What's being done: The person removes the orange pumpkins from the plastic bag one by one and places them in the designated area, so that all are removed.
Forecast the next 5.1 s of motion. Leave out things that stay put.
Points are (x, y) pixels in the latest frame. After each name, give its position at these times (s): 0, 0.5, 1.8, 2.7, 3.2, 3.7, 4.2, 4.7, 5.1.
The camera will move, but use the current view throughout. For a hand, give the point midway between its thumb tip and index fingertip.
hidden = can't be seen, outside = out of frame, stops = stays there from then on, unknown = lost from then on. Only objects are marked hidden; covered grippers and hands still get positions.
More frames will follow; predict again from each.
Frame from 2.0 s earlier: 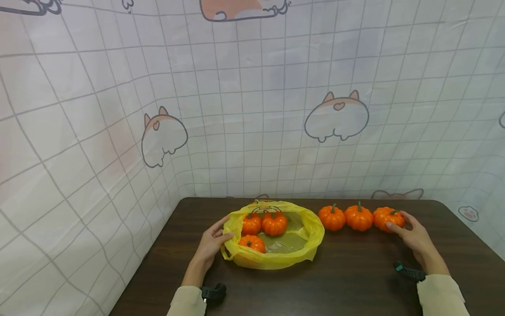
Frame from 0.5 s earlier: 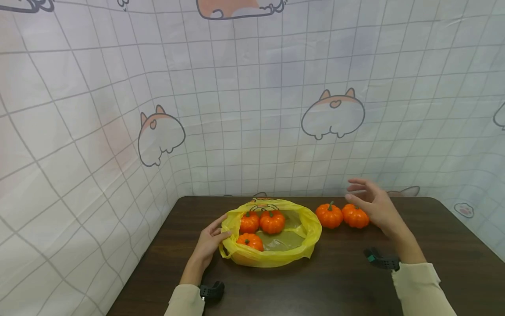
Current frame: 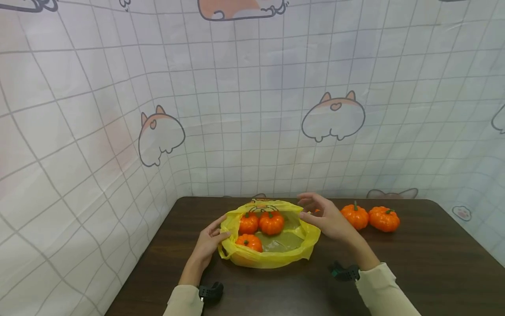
small orange pumpkin: (249, 245) (249, 245) (249, 245) (250, 243) (253, 238) (256, 234) (262, 227) (273, 219) (280, 216)
right hand: (295, 204) (265, 213) (251, 238) (252, 237) (255, 231) (260, 225) (266, 220) (276, 212) (284, 210)

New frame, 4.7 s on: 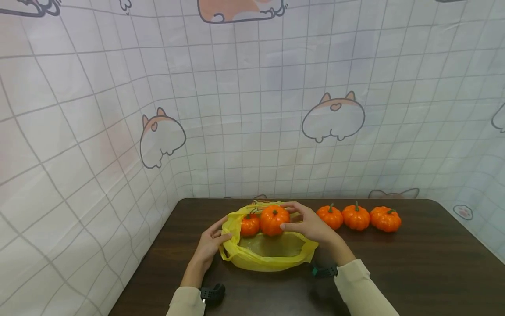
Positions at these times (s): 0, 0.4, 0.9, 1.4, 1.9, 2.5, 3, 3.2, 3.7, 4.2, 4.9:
small orange pumpkin: (275, 220) (282, 217) (296, 215) (314, 218) (328, 217) (342, 221) (348, 229) (349, 233) stops
right hand: (278, 213) (286, 210) (300, 211) (318, 214) (332, 212) (345, 214) (350, 222) (351, 225) (353, 230) (354, 230) (355, 226)

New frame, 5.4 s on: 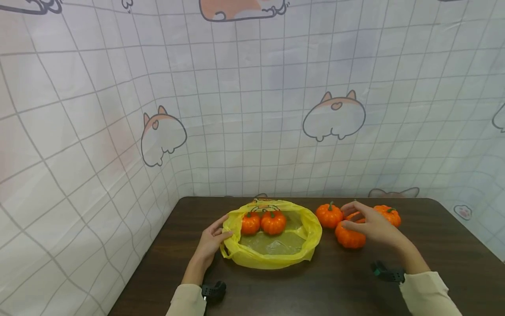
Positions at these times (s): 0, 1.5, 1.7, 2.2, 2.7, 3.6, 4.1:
right hand: (336, 215) (274, 219) (272, 218) (272, 221) stops

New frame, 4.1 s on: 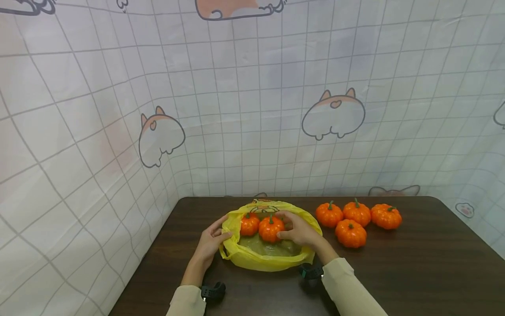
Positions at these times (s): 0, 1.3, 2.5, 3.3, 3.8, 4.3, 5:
small orange pumpkin: (271, 229) (278, 220) (313, 220) (343, 211) (356, 207) (369, 211) (376, 220)
right hand: (274, 222) (281, 214) (316, 216) (346, 206) (360, 202) (369, 205) (375, 214)

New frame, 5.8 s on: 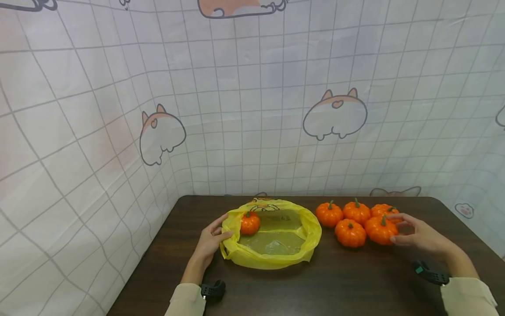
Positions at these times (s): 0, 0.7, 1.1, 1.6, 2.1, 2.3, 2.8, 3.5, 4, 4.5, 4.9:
right hand: (381, 225) (381, 229) (382, 229) (382, 229) (381, 221) (378, 212) (345, 207) (290, 229) (268, 229) (256, 223) (252, 220)

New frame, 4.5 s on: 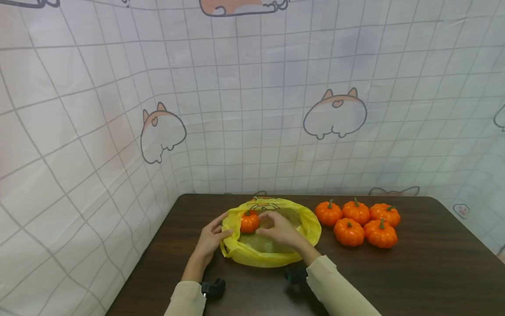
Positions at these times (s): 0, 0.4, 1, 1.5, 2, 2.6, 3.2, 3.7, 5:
small orange pumpkin: (249, 222) (249, 222) (250, 221) (251, 223) (254, 227) (258, 226) (271, 229) (278, 229) (309, 227)
right hand: (256, 222) (252, 218) (251, 217) (251, 218) (254, 223) (260, 224) (272, 224) (280, 225) (311, 223)

